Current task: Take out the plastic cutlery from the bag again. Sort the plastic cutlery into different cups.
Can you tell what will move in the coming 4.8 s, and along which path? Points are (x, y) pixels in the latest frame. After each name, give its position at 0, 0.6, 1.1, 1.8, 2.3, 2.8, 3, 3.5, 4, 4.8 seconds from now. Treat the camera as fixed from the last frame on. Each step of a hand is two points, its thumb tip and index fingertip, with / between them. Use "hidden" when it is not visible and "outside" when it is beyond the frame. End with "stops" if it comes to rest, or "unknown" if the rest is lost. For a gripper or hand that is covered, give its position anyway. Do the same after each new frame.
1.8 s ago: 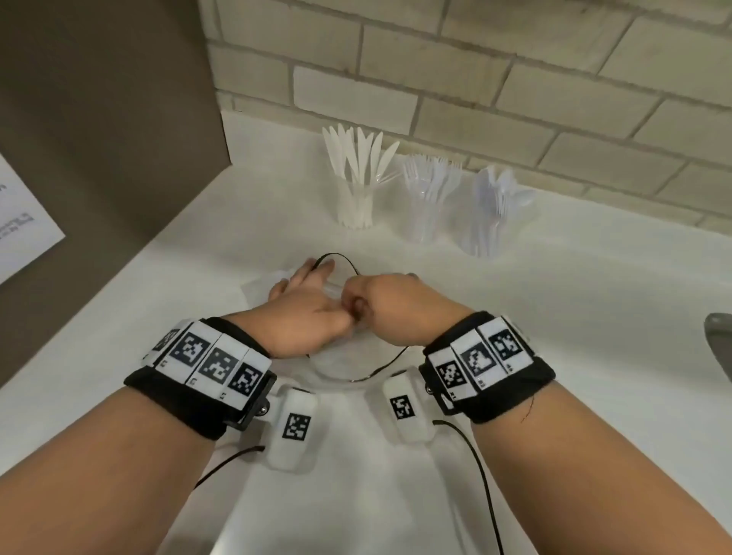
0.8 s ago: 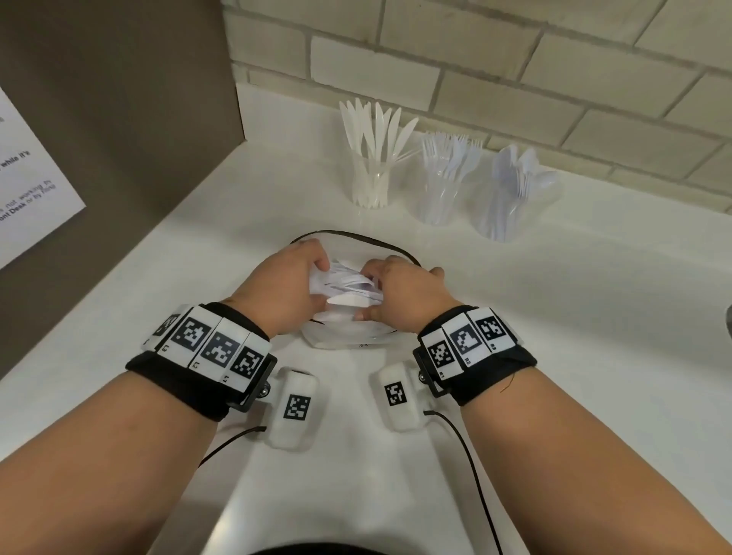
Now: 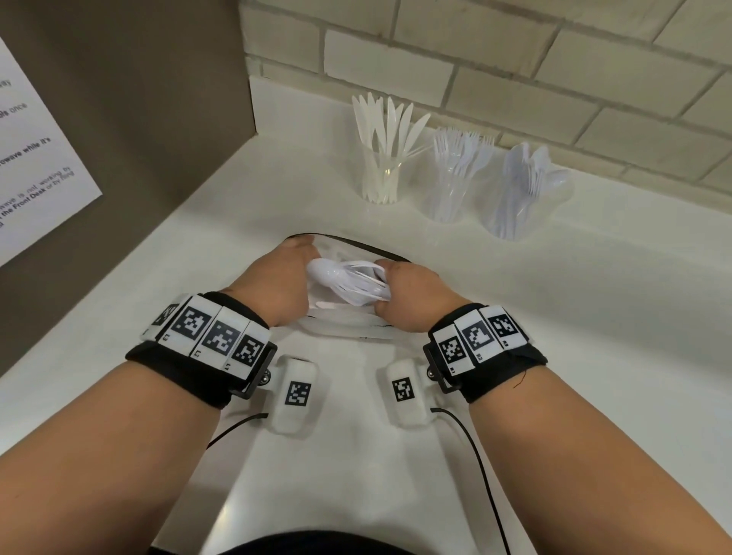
clear plastic bag with dark zipper: (345, 298) (344, 305) (345, 305) (365, 294) stops
bunch of mixed plastic cutlery: (350, 281) (351, 294) (371, 256) (465, 132) (393, 152) (395, 156) (403, 179) (384, 185) (326, 174) (341, 207)
left hand: (298, 294)/(321, 259) (311, 305)/(317, 262) (301, 301)/(318, 266) (322, 148)/(349, 191) (344, 202)/(392, 204) (332, 180)/(388, 185) (384, 154)/(398, 202) (434, 212)/(422, 216) (372, 176)/(375, 188) (377, 198)/(394, 226)
right hand: (371, 302)/(371, 282) (366, 310)/(367, 293) (380, 285)/(383, 268) (411, 135)/(423, 127) (333, 190)/(346, 163) (333, 203)/(343, 180) (348, 227)/(353, 214) (339, 268)/(343, 256) (405, 155)/(416, 184) (449, 79)/(409, 109)

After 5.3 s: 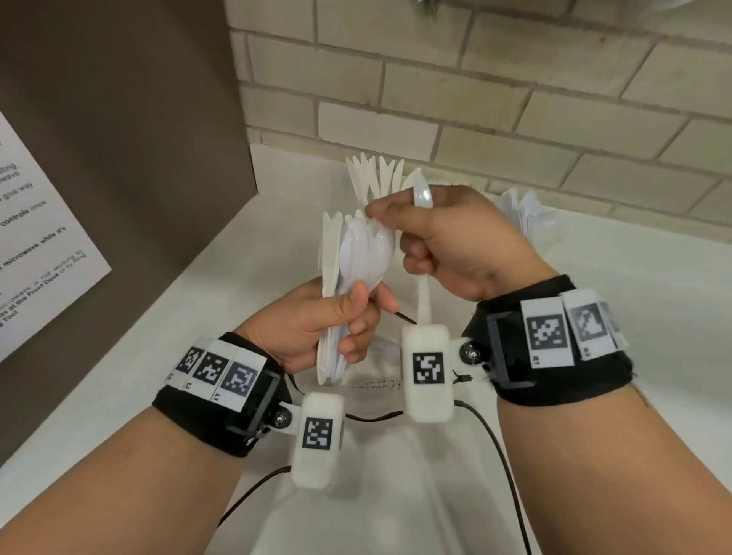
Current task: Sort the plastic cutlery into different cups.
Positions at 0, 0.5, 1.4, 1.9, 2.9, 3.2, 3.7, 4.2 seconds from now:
bunch of mixed plastic cutlery: (347, 286) (341, 279) (347, 271) (351, 275) (365, 280) (359, 281) (352, 297) (344, 283)
bunch of white plastic knives: (423, 246) (412, 273) (415, 275) (424, 262) (398, 246) (392, 254) (404, 261) (404, 230)
left hand: (371, 283)/(395, 303) (393, 283)/(379, 266) (379, 262)/(372, 261) (386, 273)/(390, 263) (390, 286)/(384, 259) (387, 294)/(400, 284) (386, 302)/(389, 306) (382, 291)/(387, 290)
right hand: (377, 211)/(376, 216) (348, 241)/(375, 245) (405, 197)/(416, 199) (372, 224)/(391, 204) (359, 238)/(362, 244) (357, 232)/(350, 229) (370, 223)/(365, 218) (377, 187)/(378, 183)

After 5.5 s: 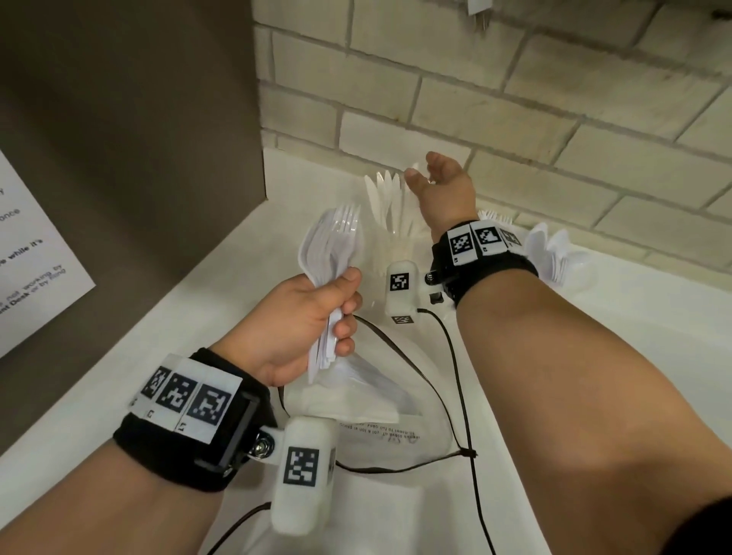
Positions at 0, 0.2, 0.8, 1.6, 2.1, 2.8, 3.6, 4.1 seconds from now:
bunch of mixed plastic cutlery: (327, 286) (336, 289) (397, 335) (386, 323) (364, 313) (372, 318) (363, 323) (377, 312)
bunch of translucent plastic forks: hidden hidden (424, 314) (421, 320) (493, 305) (447, 306) (537, 240) (496, 229)
left hand: (363, 270)/(353, 289) (366, 274)/(372, 288) (416, 326)/(450, 341) (408, 307)/(436, 322) (391, 302)/(407, 316) (411, 340)/(401, 306) (384, 308)/(396, 328) (394, 298)/(409, 319)
right hand: (406, 169)/(426, 157) (426, 147)/(430, 135) (431, 275)/(441, 250) (436, 270)/(447, 256) (510, 242)/(492, 234) (409, 298)/(414, 295) (542, 217)/(553, 182) (493, 206)/(507, 189)

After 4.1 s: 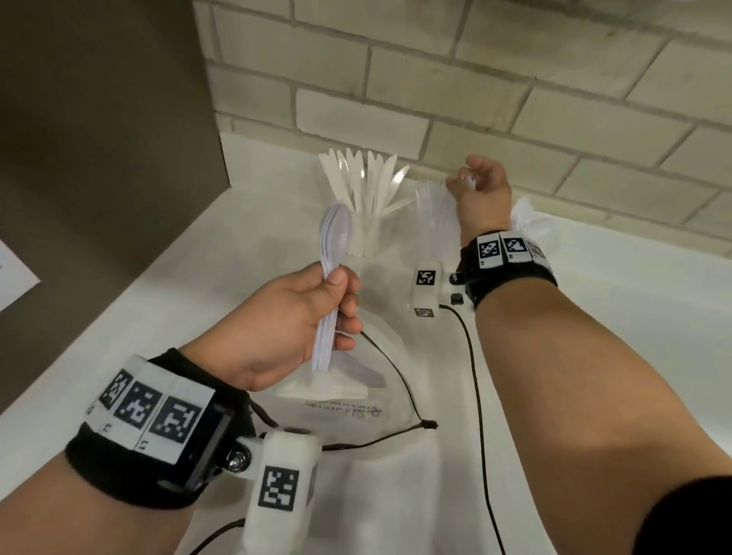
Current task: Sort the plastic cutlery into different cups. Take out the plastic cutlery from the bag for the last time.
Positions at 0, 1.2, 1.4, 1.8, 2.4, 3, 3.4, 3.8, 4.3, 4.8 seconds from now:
clear plastic bag with dark zipper: (349, 389) (349, 389) (346, 377) (351, 379) (327, 392) (325, 396) (321, 388) (322, 385) (313, 380) (309, 392)
bunch of mixed plastic cutlery: (329, 286) (556, 227) (591, 207) hidden hidden hidden hidden hidden hidden hidden
bunch of mixed plastic cutlery: (332, 383) (332, 383) (332, 383) (332, 383) (332, 383) (323, 383) (313, 380) (310, 382) (310, 383) (325, 371)
left hand: (346, 271)/(361, 291) (330, 350)/(316, 349) (333, 402)/(337, 328) (336, 413)/(349, 320) (311, 440)/(322, 354) (292, 404)/(317, 349) (303, 423)/(308, 318) (278, 383)/(310, 361) (264, 393)/(285, 324) (267, 394)/(296, 365)
right hand: (452, 177)/(465, 158) (610, 187)/(608, 185) (653, 180)/(629, 166) (548, 224)/(549, 212) (336, 426)/(348, 355) (333, 433)/(343, 355) (324, 419)/(327, 340) (321, 401)/(321, 348) (341, 397)/(331, 373) (340, 396)/(340, 382)

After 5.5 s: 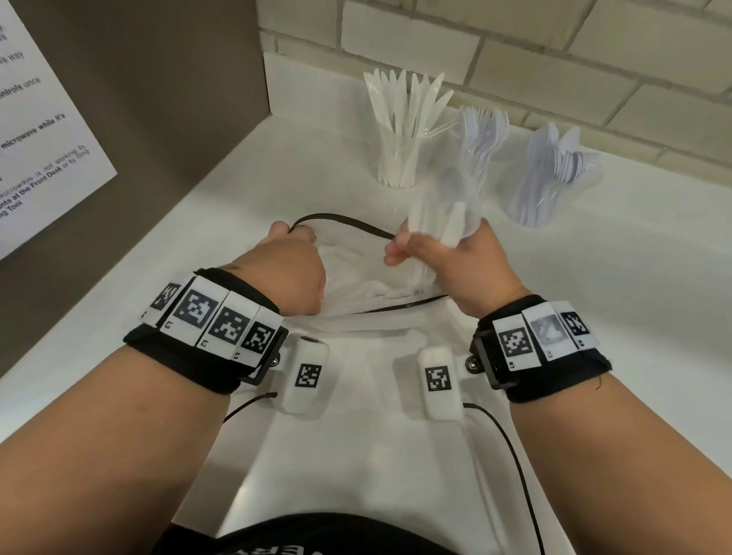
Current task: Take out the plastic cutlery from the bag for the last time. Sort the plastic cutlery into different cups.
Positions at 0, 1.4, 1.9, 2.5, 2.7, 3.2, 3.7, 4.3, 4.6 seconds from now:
clear plastic bag with dark zipper: (360, 275) (384, 278) stops
bunch of mixed plastic cutlery: (437, 229) (403, 136) (343, 136) (332, 185) (344, 195) (351, 202) (346, 201) (338, 199) (336, 199)
bunch of white plastic knives: hidden hidden hidden hidden hidden hidden (395, 200) (397, 207) (424, 193)
left hand: (317, 297)/(319, 298) (374, 98)/(408, 146) (407, 128)/(405, 136) (384, 192)/(370, 192) (394, 213)/(385, 207) (374, 168)/(389, 206) (371, 181)/(382, 190) (370, 182)/(382, 200) (372, 184)/(380, 206)
right hand: (398, 240)/(398, 242) (348, 171)/(362, 158) (323, 233)/(330, 221) (342, 142)/(368, 144) (342, 158)/(358, 170) (375, 152)/(373, 184) (399, 154)/(383, 159) (406, 151)/(394, 164) (419, 121)/(417, 153)

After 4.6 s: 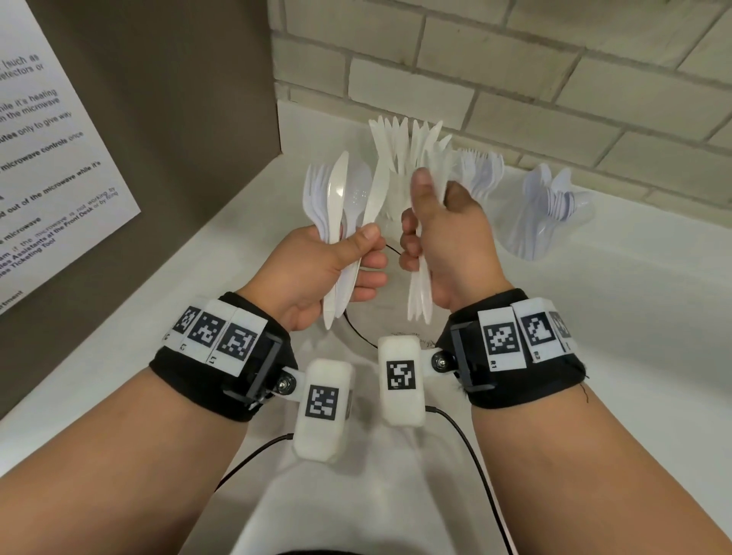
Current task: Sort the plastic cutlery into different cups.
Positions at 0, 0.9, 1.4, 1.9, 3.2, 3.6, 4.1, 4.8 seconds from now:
bunch of mixed plastic cutlery: (342, 235) (345, 245) (338, 241) (323, 217) (344, 229) (390, 242) (398, 248) (415, 250)
bunch of white plastic knives: (424, 235) (407, 239) (415, 240) (483, 53) (401, 148) hidden hidden hidden
left hand: (376, 225)/(383, 244) (397, 270)/(383, 254) (358, 229)/(375, 249) (340, 198)/(360, 217) (360, 213)/(386, 230) (410, 226)/(432, 245) (416, 247)/(431, 255) (431, 275)/(440, 297)
right hand: (419, 169)/(418, 197) (348, 219)/(369, 229) (393, 205)/(394, 214) (472, 31)/(474, 29) (426, 77)/(418, 69) (420, 209)/(424, 188) (424, 220)/(432, 184) (424, 214)/(411, 207)

